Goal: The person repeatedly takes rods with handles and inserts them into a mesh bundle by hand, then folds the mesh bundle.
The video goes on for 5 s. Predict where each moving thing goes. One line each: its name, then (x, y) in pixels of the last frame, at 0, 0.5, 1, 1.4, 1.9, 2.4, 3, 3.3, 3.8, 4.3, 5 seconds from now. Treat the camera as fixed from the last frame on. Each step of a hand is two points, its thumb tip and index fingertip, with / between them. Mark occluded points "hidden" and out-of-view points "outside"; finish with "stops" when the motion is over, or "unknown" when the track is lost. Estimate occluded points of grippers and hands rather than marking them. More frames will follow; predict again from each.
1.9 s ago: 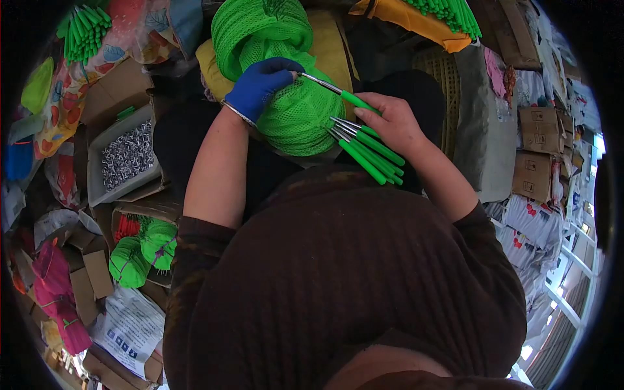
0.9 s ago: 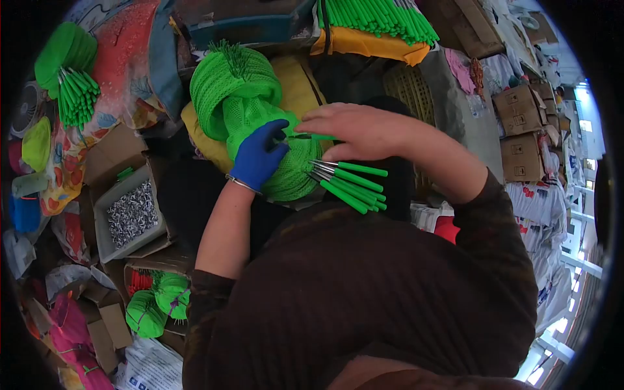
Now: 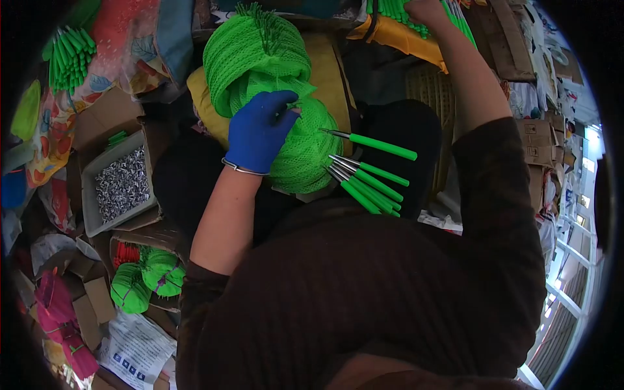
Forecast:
green mesh net bundle: (276, 105) (280, 112) (277, 115) (276, 119) (276, 118) (275, 110) (283, 106) (278, 99) (276, 102) (279, 115) (278, 118)
green-handled metal rod: hidden (350, 83) (343, 103) (349, 129) (344, 130) (355, 147) (368, 166) (368, 166) (368, 166) (368, 166) hidden
green-handled metal rod: hidden hidden hidden hidden hidden hidden hidden hidden hidden (362, 103) (345, 137)
left hand: (294, 112)/(293, 100) (292, 119)/(294, 108) (292, 127)/(299, 114) (294, 123)/(300, 113) (295, 123)/(301, 116) (313, 138)/(311, 110) (284, 112)/(283, 85) (270, 95)/(263, 67) (292, 104)/(284, 88) (289, 121)/(298, 114) (294, 122)/(299, 113)
right hand: (397, 15)/outside (355, 127)/(352, 109) (353, 141)/(352, 128) (368, 159)/(363, 142) (368, 159)/(361, 138) (336, 170)/(331, 157) (394, 59)/(392, 38) (386, 7)/outside (390, 7)/(384, 1) (354, 129)/(354, 122) (356, 157)/(353, 146)

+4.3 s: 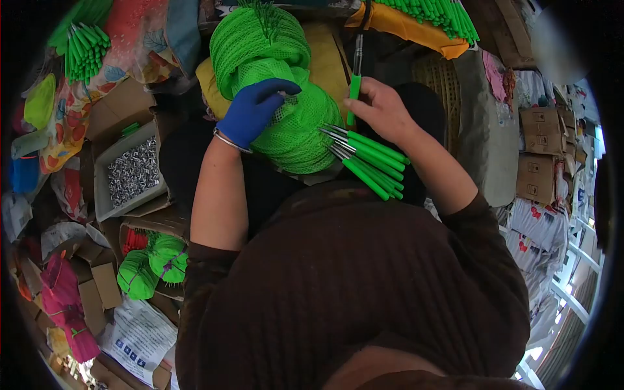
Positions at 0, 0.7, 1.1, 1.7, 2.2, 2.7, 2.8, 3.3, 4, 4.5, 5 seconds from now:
green mesh net bundle: (276, 92) (276, 94) (274, 94) (275, 91) (280, 84) (273, 73) (274, 74) (274, 87) stops
green-handled metal rod: (356, 79) (341, 111) (339, 109) (334, 118) (367, 118) (367, 118) (367, 118) (367, 118) hidden hidden hidden
green-handled metal rod: hidden hidden hidden hidden hidden hidden hidden (371, 48) (344, 104) (340, 108) (336, 104)
left hand: (285, 96)/(295, 90) (290, 97)/(296, 90) (286, 92)/(292, 86) (305, 115)/(308, 96) (272, 82)/(265, 58) (276, 78)/(269, 64) (285, 82)/(278, 70) (298, 107)/(298, 98) (287, 95)/(294, 87) (289, 94)/(296, 90) (297, 105)/(303, 101)
right hand: (349, 102)/(349, 97) (352, 128)/(349, 120) (351, 126)/(348, 116) (344, 136)/(333, 120) (373, 43)/(363, 25) outside outside (354, 65)/(351, 59) (354, 122)/(348, 112) (353, 125)/(346, 112) (364, 121)/(348, 106)

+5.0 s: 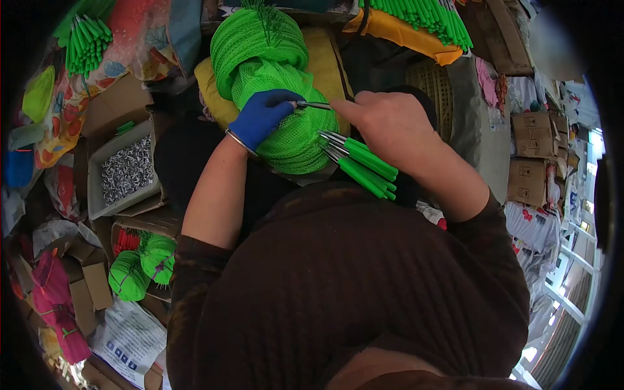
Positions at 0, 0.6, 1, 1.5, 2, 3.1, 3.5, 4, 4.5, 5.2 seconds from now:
green mesh net bundle: (275, 92) (273, 90) (275, 79) (272, 72) (274, 82) (272, 90) stops
green-handled metal rod: (332, 106) (351, 131) (362, 146) (362, 146) (362, 146) hidden hidden hidden hidden hidden
green-handled metal rod: hidden hidden hidden hidden (327, 77) (333, 105) (331, 104) (319, 114) (325, 115) (332, 116)
left hand: (295, 106)/(301, 102) (301, 117)/(306, 97) (272, 86)/(267, 56) (273, 74)/(267, 55) (283, 80)/(276, 68) (281, 88)/(287, 83) (282, 89)/(289, 85) (299, 109)/(299, 83) (300, 111)/(296, 85) (298, 113)/(298, 107)
right hand: (361, 121)/(345, 106) (351, 145)/(327, 120) (386, 9)/(383, 5) outside (308, 95)/(303, 84) (345, 118)/(337, 108) (344, 117)/(337, 103) (343, 130)/(330, 116) (314, 142)/(314, 137) (352, 135)/(336, 119)

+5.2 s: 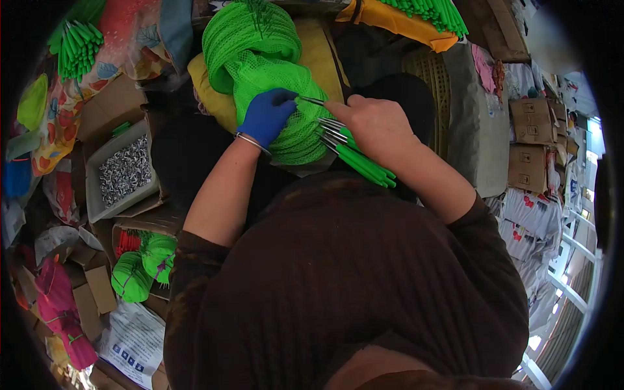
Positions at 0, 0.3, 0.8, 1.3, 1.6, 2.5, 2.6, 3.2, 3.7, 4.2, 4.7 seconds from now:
green mesh net bundle: (266, 84) (266, 82) (267, 78) (272, 68) (274, 58) (269, 80) (268, 80) (265, 82) (273, 72) (268, 61) (266, 60)
green-handled metal rod: (329, 104) (321, 105) (329, 113) (363, 131) (363, 131) hidden hidden hidden hidden hidden hidden
green-handled metal rod: hidden hidden hidden hidden hidden (325, 85) (324, 91) (311, 96) (354, 111) stops
left hand: (294, 103)/(294, 97) (289, 101)/(289, 97) (294, 115)/(292, 112) (258, 61)/(251, 40) (270, 64)/(263, 57) (269, 78)/(276, 71) (267, 79)/(274, 72) (292, 100)/(293, 82) (256, 56)/(251, 28) (276, 59)/(273, 48) (265, 67)/(274, 56)
right hand: (350, 122)/(333, 106) (338, 123)/(334, 113) (342, 126)/(324, 111) outside outside (336, 103)/(336, 99) (340, 108)/(335, 101) (336, 112)/(327, 104) (356, 48)/(342, 32) outside outside

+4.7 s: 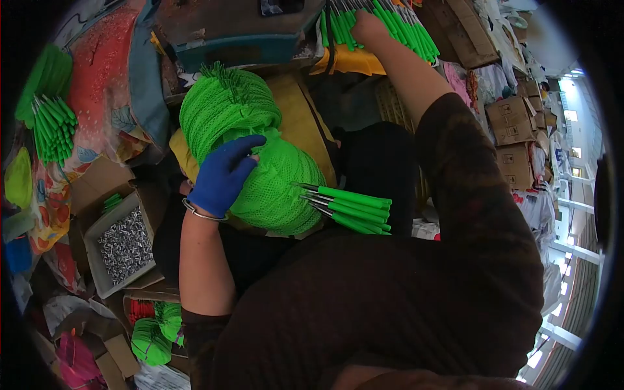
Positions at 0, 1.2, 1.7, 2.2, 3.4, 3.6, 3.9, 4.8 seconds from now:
green mesh net bundle: (252, 150) (249, 173) (249, 169) stops
green-handled metal rod: hidden (310, 158) (304, 158) hidden (346, 201) stops
green-handled metal rod: hidden hidden hidden hidden (326, 133) (315, 150) (315, 156) (306, 158)
left hand: (253, 158)/(259, 144) (251, 161)/(259, 151) (256, 161)/(263, 153) (279, 180)/(279, 157) (267, 164)/(268, 153) (258, 165)/(262, 153) (255, 163)/(262, 152) (261, 162)/(266, 153)
right hand: (357, 24)/(359, 18) (324, 184)/(316, 170) (327, 182)/(310, 164) (329, 216)/(299, 196) (324, 157)/(321, 149) (326, 179)/(325, 176) (329, 181)/(321, 174) (328, 179)/(311, 162)

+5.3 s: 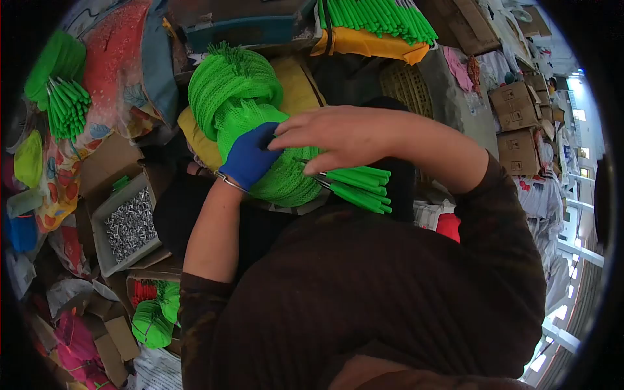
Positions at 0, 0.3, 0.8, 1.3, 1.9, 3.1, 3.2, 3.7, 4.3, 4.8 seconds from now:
green-handled metal rod: (323, 141) (333, 151) (333, 151) (333, 151) (333, 151) hidden hidden hidden hidden hidden
green-handled metal rod: hidden hidden hidden (310, 109) (308, 128) (342, 162) stops
green-handled metal rod: hidden hidden hidden hidden hidden hidden hidden hidden (335, 74) (310, 125)
left hand: (279, 143)/(278, 124) (236, 108)/(230, 87) (260, 110)/(257, 102) (253, 123)/(262, 116) (255, 125)/(262, 119) (252, 107)/(247, 92) (256, 107)/(252, 94) (273, 122)/(278, 113) (259, 116)/(264, 108) (258, 120)/(266, 112)
right hand: (313, 156)/(289, 136) (341, 24)/(339, 14) (336, 20)/(333, 12) (311, 137)/(312, 129) (319, 145)/(314, 138) (344, 23)/(346, 15) (339, 17)/(341, 4) (326, 14)/(330, 2) (324, 96)/(322, 94) (327, 142)/(324, 134)

